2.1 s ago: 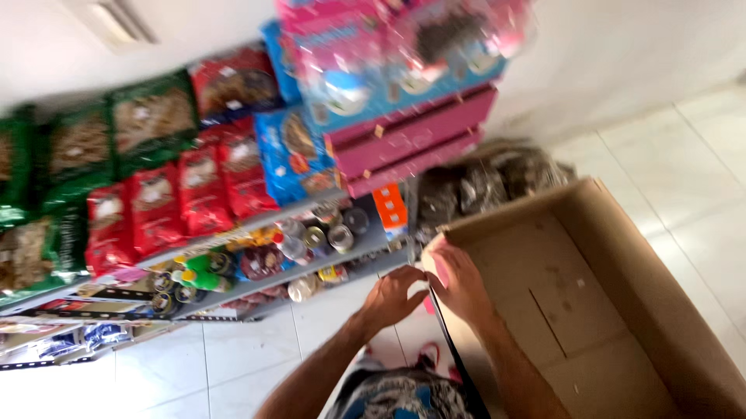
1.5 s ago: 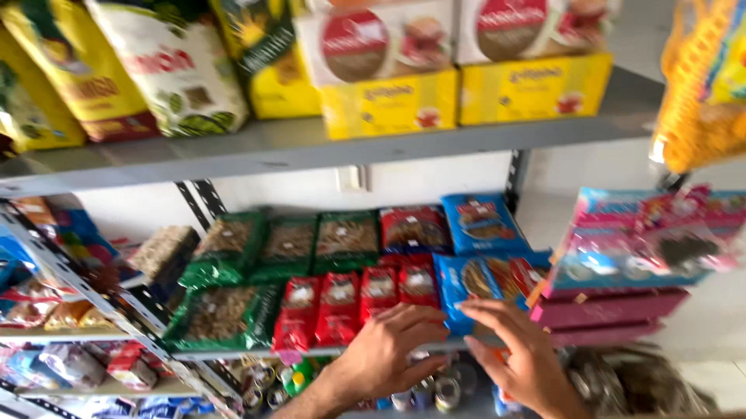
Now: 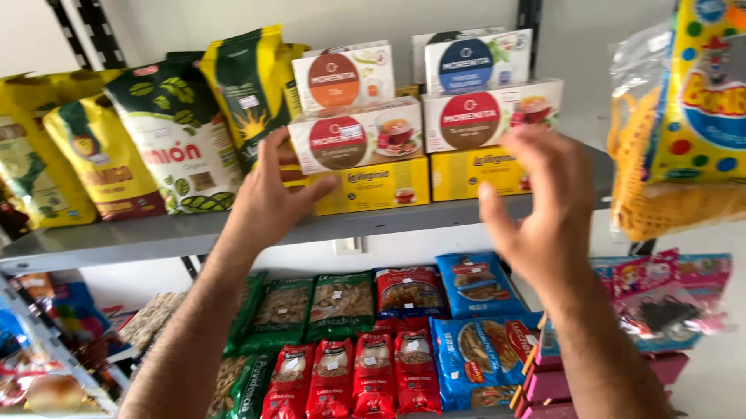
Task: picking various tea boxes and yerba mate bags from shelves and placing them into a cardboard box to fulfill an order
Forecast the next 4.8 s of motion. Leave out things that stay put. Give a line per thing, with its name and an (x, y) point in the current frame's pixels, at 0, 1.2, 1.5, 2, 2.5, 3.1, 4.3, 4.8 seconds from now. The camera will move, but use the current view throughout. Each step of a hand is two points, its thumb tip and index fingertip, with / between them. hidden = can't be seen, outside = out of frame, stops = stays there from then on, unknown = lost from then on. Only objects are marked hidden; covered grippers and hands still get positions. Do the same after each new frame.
red-and-white Morenita and yellow La Virginia tea box pair: (490, 142) (484, 148) (490, 151) (545, 209) outside outside outside outside
red-and-white Morenita and yellow La Virginia tea box pair: (364, 157) (351, 164) (349, 166) (319, 186) (334, 351) outside outside outside
left hand: (339, 184)/(286, 131) (341, 172)/(284, 111) (338, 175)/(279, 115) (305, 208)/(242, 144) (303, 310)/(309, 292) outside outside outside
right hand: (485, 185)/(504, 138) (494, 121)/(528, 104) (516, 127)/(550, 99) (603, 219)/(663, 148) outside outside outside outside

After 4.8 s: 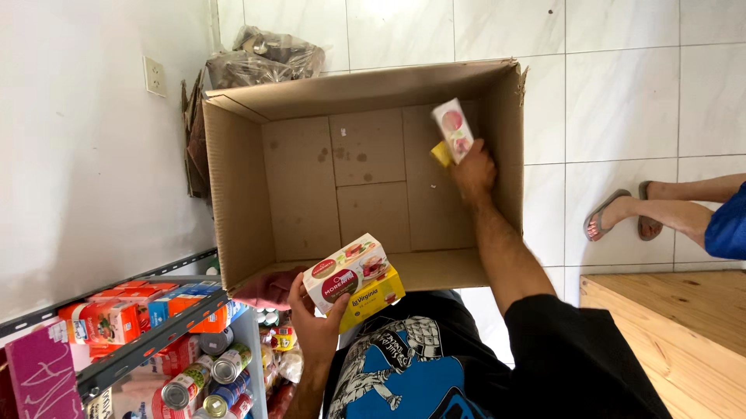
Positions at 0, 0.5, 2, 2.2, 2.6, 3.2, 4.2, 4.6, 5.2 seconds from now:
red-and-white Morenita and yellow La Virginia tea box pair: (452, 134) (452, 145) (459, 120) stops
red-and-white Morenita and yellow La Virginia tea box pair: (354, 280) (360, 274) (360, 260) (358, 260) (353, 262) (329, 282) (395, 240) (456, 178) (453, 196)
left hand: (346, 298)/(303, 275) (351, 290)/(310, 268) (351, 277)/(311, 256) (354, 275)/(309, 256) (353, 278)/(304, 262) (327, 300)/(282, 290) (385, 246)/(349, 207) (380, 267)/(361, 235) (381, 270)/(368, 240)
right hand: (451, 164)/(473, 151) (446, 150)/(474, 147) (441, 158)/(446, 122) (431, 179)/(430, 166) (433, 194)/(431, 193) (312, 160)/(305, 146) (410, 266)/(407, 210) (452, 203)/(482, 174) (433, 217)/(458, 210)

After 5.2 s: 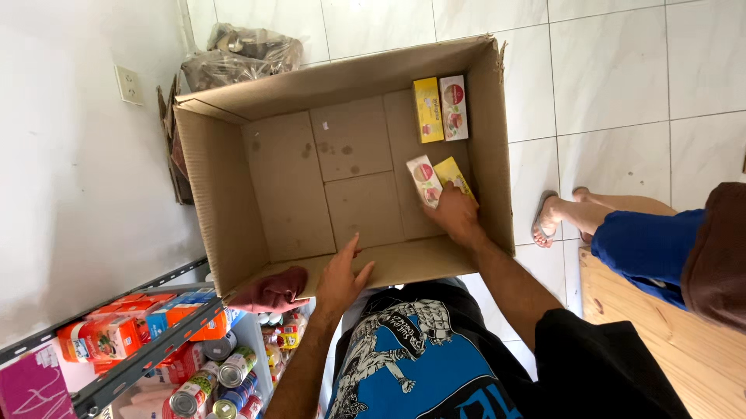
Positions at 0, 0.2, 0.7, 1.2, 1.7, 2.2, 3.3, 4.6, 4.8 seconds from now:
red-and-white Morenita and yellow La Virginia tea box pair: (439, 182) (439, 182) (441, 182) (452, 165) (446, 173) stops
left hand: (371, 264)/(356, 235) (370, 264)/(355, 236) (370, 263)/(355, 235) (373, 262)/(358, 237) (370, 262)/(356, 237) (291, 344)/(256, 317) unknown
right hand: (421, 205)/(446, 195) (433, 214)/(450, 201) (440, 200)/(417, 188) (449, 188)/(430, 174) (399, 202)/(397, 171) (243, 313)/(212, 290) unknown

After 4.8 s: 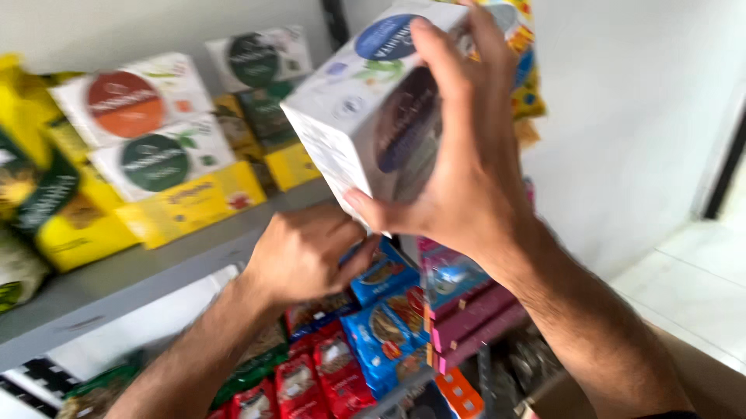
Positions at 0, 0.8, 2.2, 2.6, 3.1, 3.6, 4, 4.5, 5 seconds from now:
blue-and-white Morenita Hierbas Naturales tea box: (373, 87) outside outside outside outside outside outside stops
red-and-white Morenita Manzanilla tea box: (390, 175) outside outside outside outside outside outside outside outside
left hand: (373, 242)/(349, 248) (655, 395)/(652, 405) outside outside outside outside outside outside outside
right hand: (347, 187)/(430, 35) outside outside outside outside outside outside outside outside

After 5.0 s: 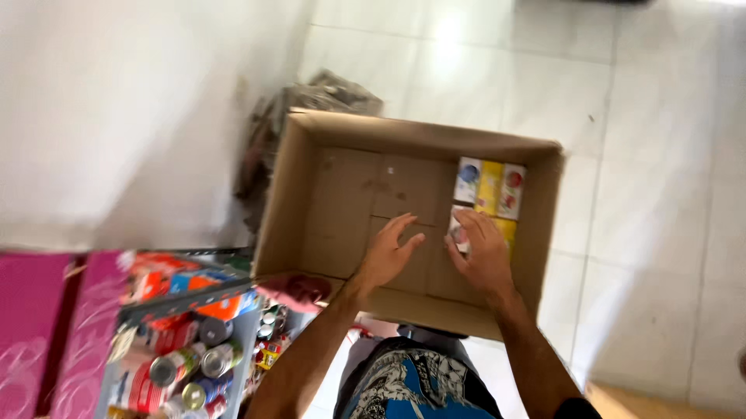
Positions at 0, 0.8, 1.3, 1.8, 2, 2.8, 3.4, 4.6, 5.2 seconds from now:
green-and-white Morenita Boldo tea box: hidden hidden hidden hidden hidden hidden hidden (332, 257) (481, 234)
yellow La Virginia tea box: hidden hidden hidden hidden hidden hidden hidden (255, 316) (387, 284)
right hand: (447, 239)/(453, 212) outside unknown

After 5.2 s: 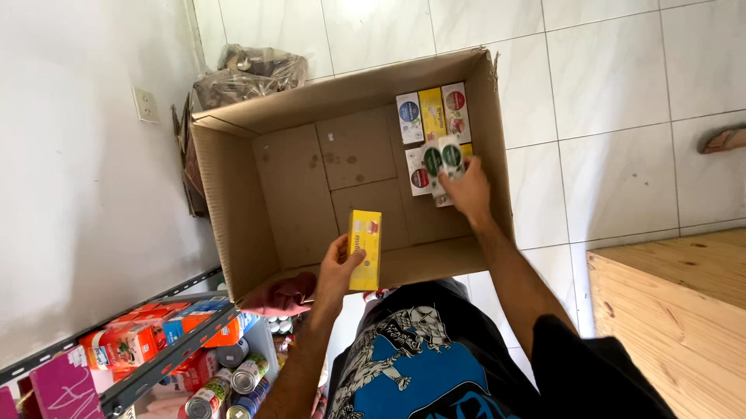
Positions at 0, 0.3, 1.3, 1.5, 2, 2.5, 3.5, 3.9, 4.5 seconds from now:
green-and-white Morenita Boldo tea box: (443, 161) (453, 109) (456, 101) (456, 101) (456, 101) (456, 101) hidden hidden hidden
yellow La Virginia tea box: (365, 249) (373, 251) (348, 213) (367, 192) (427, 122) (434, 109) hidden hidden hidden
left hand: (370, 254)/(350, 239) (381, 255)/(359, 242) (365, 216)/(326, 210) (369, 216)/(350, 202) (382, 268)/(373, 250) (386, 270)/(377, 253) outside unknown
right hand: (438, 176)/(463, 162) (444, 130)/(469, 100) (366, 243)/(366, 189) (369, 226)/(379, 173) (422, 140)/(436, 140) (437, 145)/(442, 146) outside unknown

